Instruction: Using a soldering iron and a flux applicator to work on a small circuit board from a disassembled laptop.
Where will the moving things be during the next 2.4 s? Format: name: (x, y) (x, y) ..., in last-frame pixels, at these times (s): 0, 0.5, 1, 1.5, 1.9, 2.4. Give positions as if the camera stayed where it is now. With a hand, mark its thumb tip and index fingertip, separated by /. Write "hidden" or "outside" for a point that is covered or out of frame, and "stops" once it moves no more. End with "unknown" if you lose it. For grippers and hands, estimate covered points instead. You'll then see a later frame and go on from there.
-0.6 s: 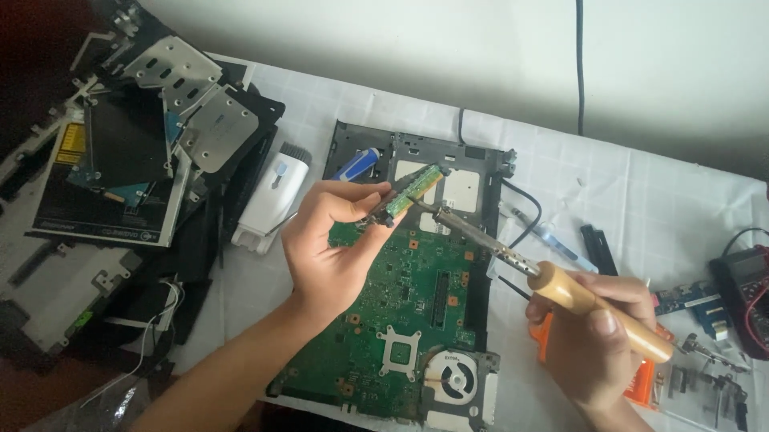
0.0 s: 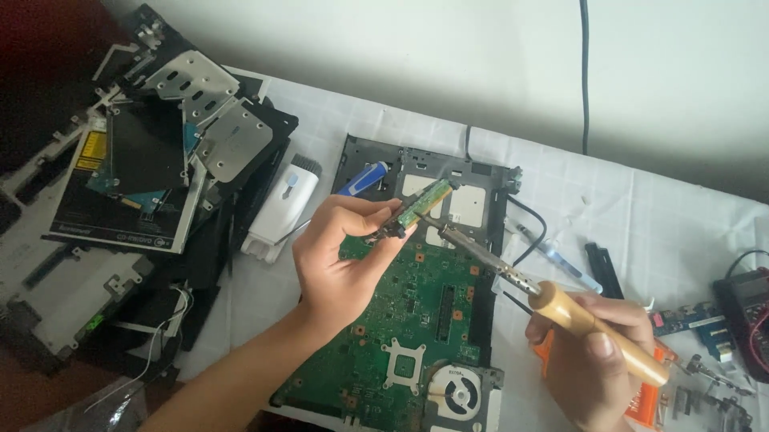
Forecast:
wooden-handled soldering iron: (547, 298) (541, 305) (590, 288) (553, 301) (564, 292) (561, 292)
right hand: (597, 340)/(586, 312) (589, 347)/(579, 317) (645, 337)/(629, 308) (604, 347)/(590, 313) (614, 340)/(602, 308) (609, 341)/(599, 306)

